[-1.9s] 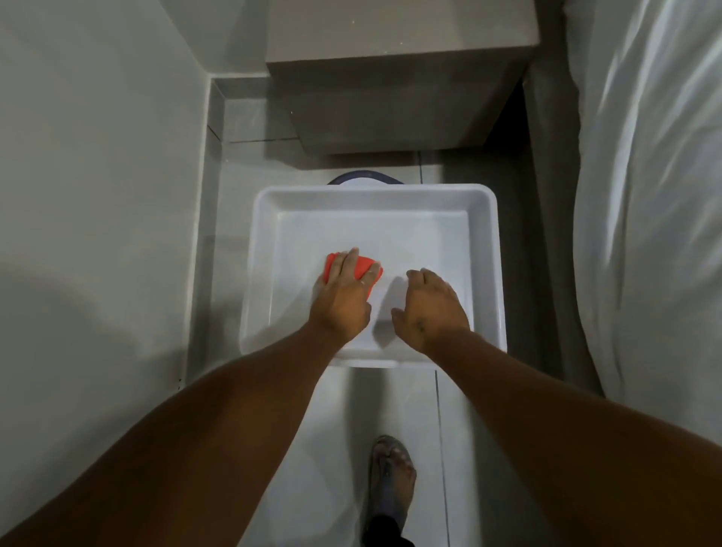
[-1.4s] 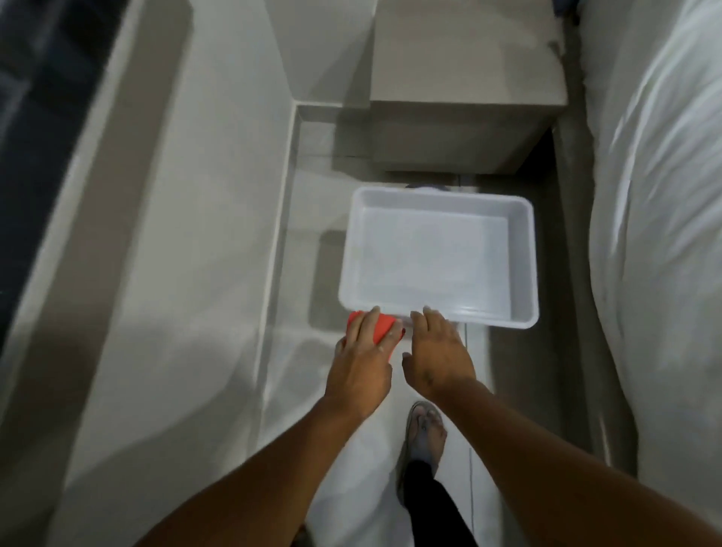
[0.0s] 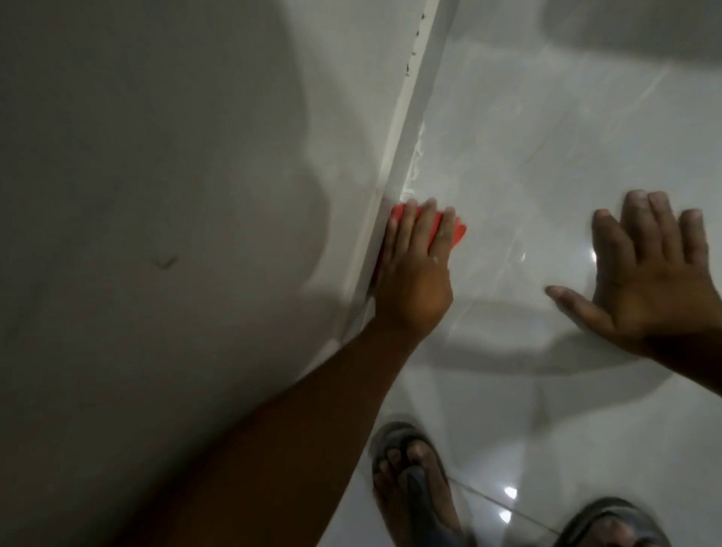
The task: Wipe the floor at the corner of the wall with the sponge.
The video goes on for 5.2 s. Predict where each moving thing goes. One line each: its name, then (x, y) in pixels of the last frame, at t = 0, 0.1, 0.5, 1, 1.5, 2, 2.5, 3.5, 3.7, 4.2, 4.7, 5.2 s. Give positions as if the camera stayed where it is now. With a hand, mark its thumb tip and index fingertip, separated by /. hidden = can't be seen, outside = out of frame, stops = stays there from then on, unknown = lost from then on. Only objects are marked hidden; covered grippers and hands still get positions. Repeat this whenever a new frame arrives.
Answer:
red sponge: (420, 239) (406, 278) (422, 234) (426, 218) (440, 178) (450, 148) (472, 64) (420, 264) (405, 312) (473, 71) (483, 50) (421, 260)
left hand: (431, 262)/(441, 213) (418, 294)/(429, 253) (430, 256)/(444, 211) (440, 242)/(450, 196) (452, 200)/(469, 155) (453, 172)/(476, 126) (503, 70)/(476, 26) (443, 268)/(433, 240) (426, 326)/(421, 291) (479, 85)/(491, 26) (515, 51)/(507, 9) (441, 270)/(441, 235)

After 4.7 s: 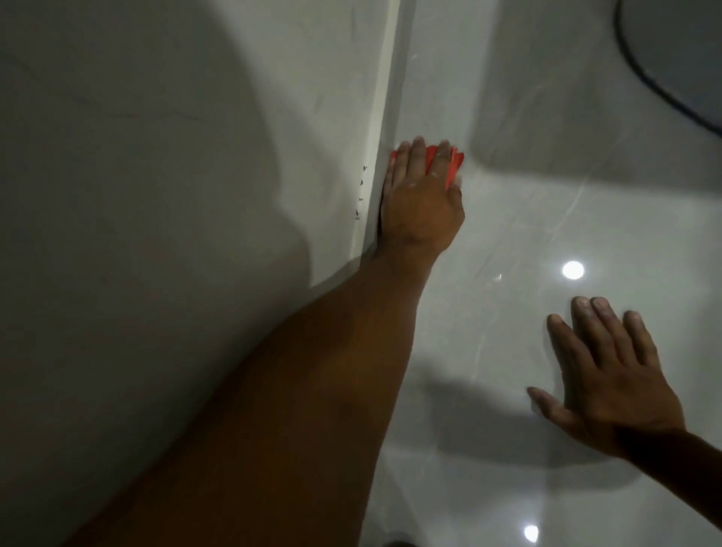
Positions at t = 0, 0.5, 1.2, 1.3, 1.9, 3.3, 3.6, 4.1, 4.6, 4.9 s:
red sponge: (424, 175) (396, 370) (431, 144) (431, 126) (408, 279) (410, 259) (387, 425) (415, 247) (392, 413) (431, 240)
left hand: (452, 176)/(439, 141) (417, 379)/(412, 343) (436, 163)/(463, 119) (438, 141)/(460, 97) (426, 288)/(424, 254) (434, 273)/(427, 232) (415, 441)/(414, 403) (437, 252)/(439, 220) (412, 427)/(427, 396) (448, 258)/(477, 216)

